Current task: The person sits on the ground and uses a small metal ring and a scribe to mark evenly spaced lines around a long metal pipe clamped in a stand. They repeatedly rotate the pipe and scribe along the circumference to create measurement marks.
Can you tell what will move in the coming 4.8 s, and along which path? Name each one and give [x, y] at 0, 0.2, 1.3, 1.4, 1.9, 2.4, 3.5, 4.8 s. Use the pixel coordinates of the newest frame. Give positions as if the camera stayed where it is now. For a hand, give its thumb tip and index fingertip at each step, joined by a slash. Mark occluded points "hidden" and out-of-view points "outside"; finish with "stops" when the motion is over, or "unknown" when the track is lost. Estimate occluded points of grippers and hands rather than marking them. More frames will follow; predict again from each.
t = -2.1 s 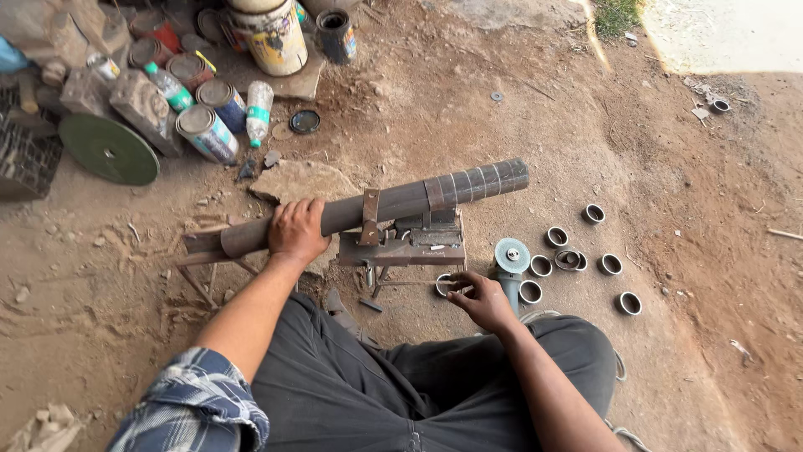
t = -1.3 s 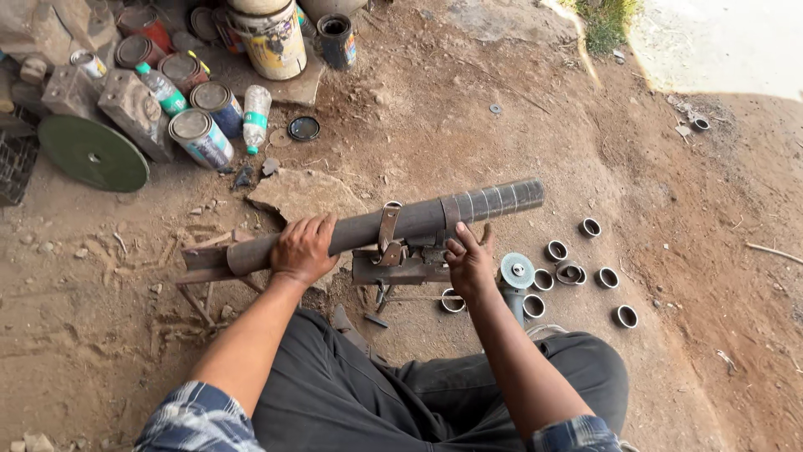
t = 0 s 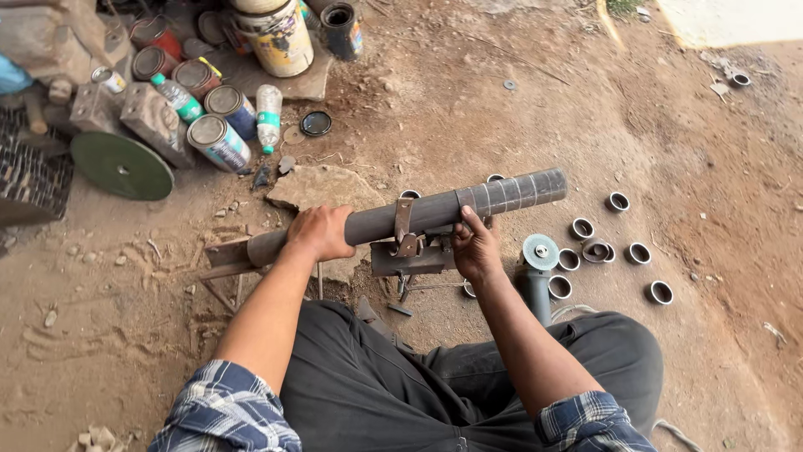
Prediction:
long dark metal pipe: [408, 216] [407, 216] [407, 218] [408, 219] [399, 216] [401, 215] [394, 211] [430, 212]
left hand: [350, 252]/[349, 218] [352, 252]/[353, 214] [352, 254]/[353, 215] [352, 253]/[350, 217] [350, 245]/[341, 206] [353, 246]/[341, 208] [343, 250]/[343, 208] [211, 261]/[164, 262]
right hand: [466, 211]/[480, 204] [466, 209]/[479, 202] [468, 218]/[490, 211] [472, 225]/[497, 212] [473, 233]/[496, 209] [462, 203]/[474, 199] [498, 271]/[501, 257] [511, 263]/[536, 238]

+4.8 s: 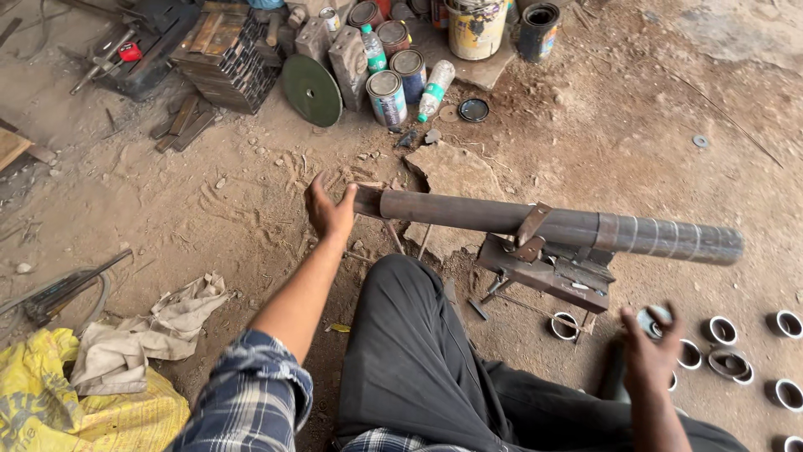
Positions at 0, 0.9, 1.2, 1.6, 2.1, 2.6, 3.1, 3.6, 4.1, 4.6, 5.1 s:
long dark metal pipe: [558, 226] [541, 227] [545, 215] [555, 217] [555, 221] [551, 213] [560, 214] [560, 214] [550, 217] [526, 214] [540, 232]
rusty angle-iron support stand: [369, 211] [363, 199] [370, 185] [387, 191] [392, 194] [394, 193] [398, 194] [396, 193] [385, 190] stops
left hand: [354, 187]/[321, 173] [375, 173]/[372, 191] [362, 164]/[374, 176] [407, 174]/[411, 176] [417, 173]/[408, 178] [426, 191]/[427, 191] [439, 207]/[429, 206] [437, 205]/[429, 200] [467, 213]/[469, 163] [458, 205]/[474, 185] [474, 200]/[487, 188]
right hand: [628, 313]/[669, 301] [689, 234]/[718, 224] [692, 232]/[728, 221] [710, 233]/[752, 222] [715, 239]/[767, 231] [710, 250]/[784, 243] [669, 320]/[734, 317] [651, 303]/[719, 292] outside/[659, 330] [656, 434]/[669, 331] [600, 382]/[608, 314]

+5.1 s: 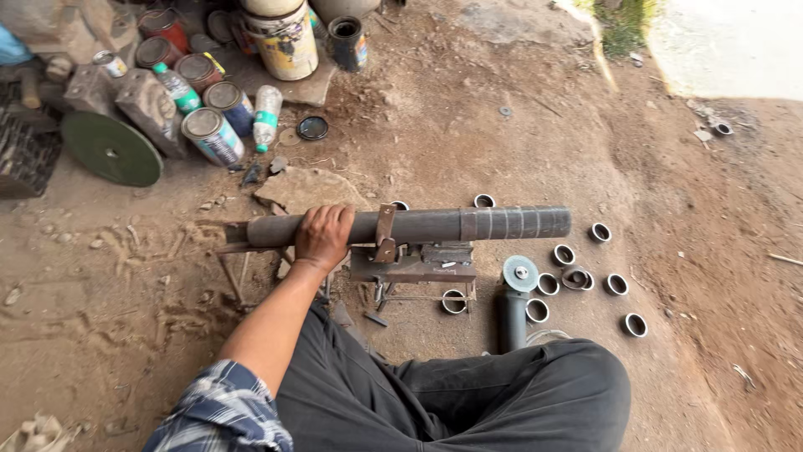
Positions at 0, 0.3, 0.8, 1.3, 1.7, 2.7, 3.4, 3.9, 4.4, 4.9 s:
long dark metal pipe: [409, 226] [400, 217] [396, 210] [400, 217] stops
rusty metal guide ring: [474, 223] [474, 223] [474, 223] [468, 207] stops
left hand: [337, 218]/[346, 203] [327, 231]/[338, 206] [334, 238]/[337, 203] stops
right hand: [476, 379]/[464, 309] [462, 364]/[448, 310] [453, 253]/[493, 239] [457, 220]/[471, 213] [458, 216]/[465, 216] [460, 211]/[468, 213] stops

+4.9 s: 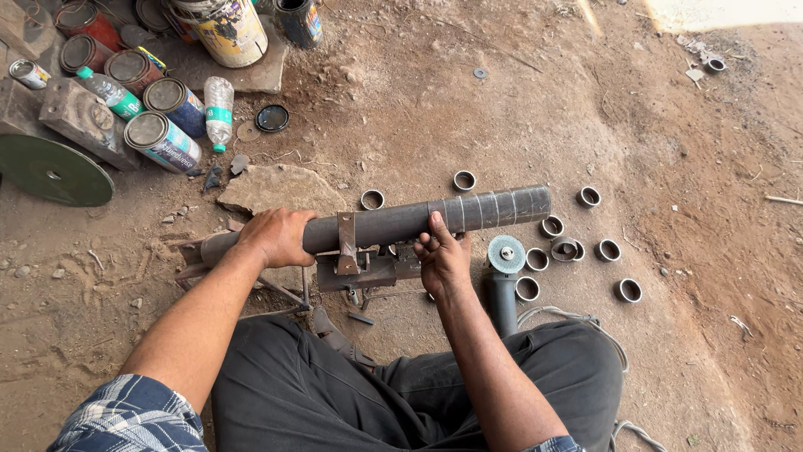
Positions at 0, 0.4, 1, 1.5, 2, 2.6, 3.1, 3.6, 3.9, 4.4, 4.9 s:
left hand: [308, 265]/[313, 218] [310, 261]/[312, 218] [312, 257]/[313, 215] [303, 232]/[304, 207] [300, 262]/[308, 221] [301, 240]/[308, 208] [314, 260]/[315, 224] [312, 239]/[314, 219] [312, 251]/[313, 219] [308, 246]/[312, 215] [308, 243]/[312, 206]
right hand: [435, 215]/[449, 216] [436, 215]/[447, 214] [435, 215]/[446, 215] [465, 261]/[486, 234] [473, 281]/[479, 261] [463, 291]/[465, 270] [469, 292]/[470, 272] [455, 295]/[457, 271] [434, 266]/[434, 256] [436, 265]/[436, 260] [483, 291]/[480, 283]

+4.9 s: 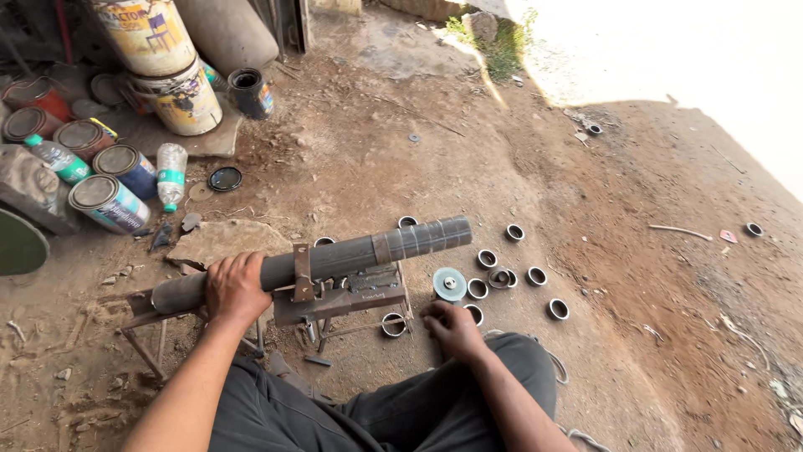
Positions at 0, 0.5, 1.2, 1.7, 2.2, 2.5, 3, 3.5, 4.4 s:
small white chalk scribe: hidden hidden [390, 360] [376, 354] [377, 348] [376, 355] [379, 352] [398, 340] [461, 280]
left hand: [255, 288]/[260, 252] [280, 317]/[263, 303] [381, 363]/[378, 361] [374, 358]/[371, 366] [372, 353]/[370, 357] [367, 348]/[368, 354] [369, 347]/[375, 352] [369, 347]/[369, 351] [169, 445]/[186, 425]
right hand: [424, 317]/[421, 311] [427, 312]/[425, 298] [384, 359]/[380, 337] [378, 368]/[374, 346] [375, 362]/[373, 341] [379, 361]/[379, 350] [380, 353]/[380, 349] [397, 338]/[396, 335] [457, 278]/[454, 265]

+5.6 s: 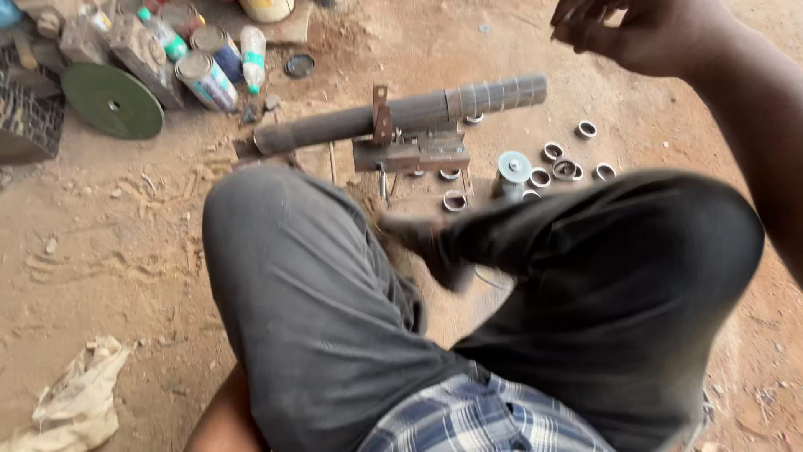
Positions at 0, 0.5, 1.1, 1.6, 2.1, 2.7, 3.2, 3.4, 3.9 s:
long dark metal pipe: [401, 114] [401, 114] [403, 117] [397, 129] [398, 136] [398, 137] [398, 137] [393, 133] [400, 138]
small white chalk scribe: [553, 38] hidden hidden [453, 97] [449, 108] [449, 112] hidden hidden hidden
left hand: [298, 273]/[321, 271] [275, 197]/[302, 206] [360, 158]/[372, 123] [352, 166]/[366, 134] [340, 160]/[355, 145] [344, 157]/[357, 138] [343, 161]/[358, 135] [345, 167]/[352, 141] [344, 161]/[353, 144]
right hand: [565, 35]/[565, 29] [475, 90]/[468, 90] [454, 82]/[453, 84] [455, 94]/[453, 96] [453, 104]/[450, 105] [449, 111]/[449, 109] stops

